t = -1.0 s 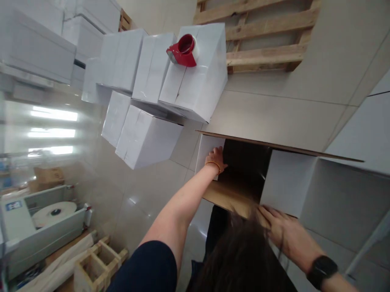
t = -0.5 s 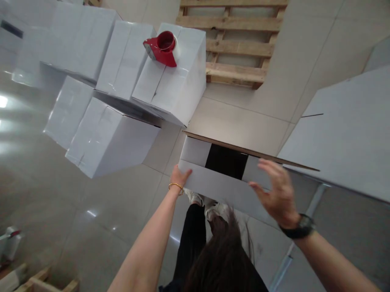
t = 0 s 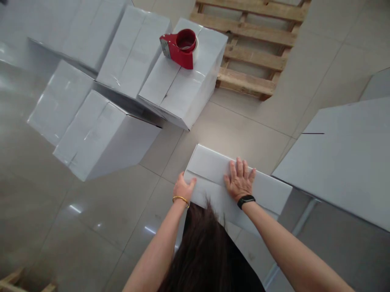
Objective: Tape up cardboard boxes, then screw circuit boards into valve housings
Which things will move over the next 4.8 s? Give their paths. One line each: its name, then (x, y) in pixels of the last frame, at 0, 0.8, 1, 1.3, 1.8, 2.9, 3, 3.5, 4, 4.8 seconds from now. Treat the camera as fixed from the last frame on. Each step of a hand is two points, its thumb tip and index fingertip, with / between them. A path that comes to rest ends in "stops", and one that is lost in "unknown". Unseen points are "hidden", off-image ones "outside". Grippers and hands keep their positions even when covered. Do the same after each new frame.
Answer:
white cardboard box: (232, 191) (219, 175) (223, 181) (222, 190) (223, 188) (217, 183) (217, 183) (217, 183) (217, 178) (204, 175)
red tape dispenser: (180, 48) (169, 41) (183, 87) (214, 189) (216, 198) (243, 212) (240, 210) (241, 205) (242, 205) (229, 199)
left hand: (195, 176)/(185, 170) (191, 166)/(183, 156) (190, 166)/(181, 157) (193, 170)/(184, 161) (195, 171)/(185, 162) unknown
right hand: (227, 174)/(232, 161) (157, 29)/(177, 50) unknown

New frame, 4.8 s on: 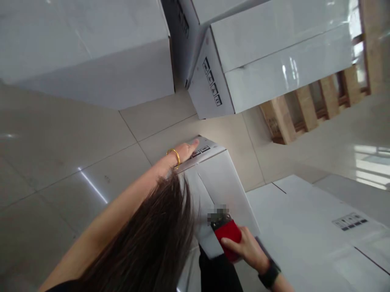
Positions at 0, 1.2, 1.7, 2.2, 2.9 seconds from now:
white cardboard box: (210, 191) (224, 204) (235, 256) outside outside
red tape dispenser: (227, 235) (218, 243) outside outside outside
left hand: (199, 146)/(193, 155) (231, 160)/(206, 155) (217, 221)/(207, 201) outside (309, 228)/(305, 226)
right hand: (221, 239)/(231, 244) (219, 228)/(218, 230) outside outside outside

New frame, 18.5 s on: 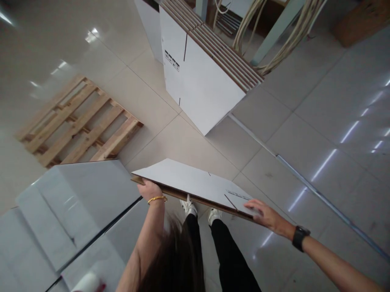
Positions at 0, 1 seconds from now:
flattened white cardboard box: (192, 185) (203, 198)
right hand: (251, 214)/(245, 204) (268, 226)/(263, 221)

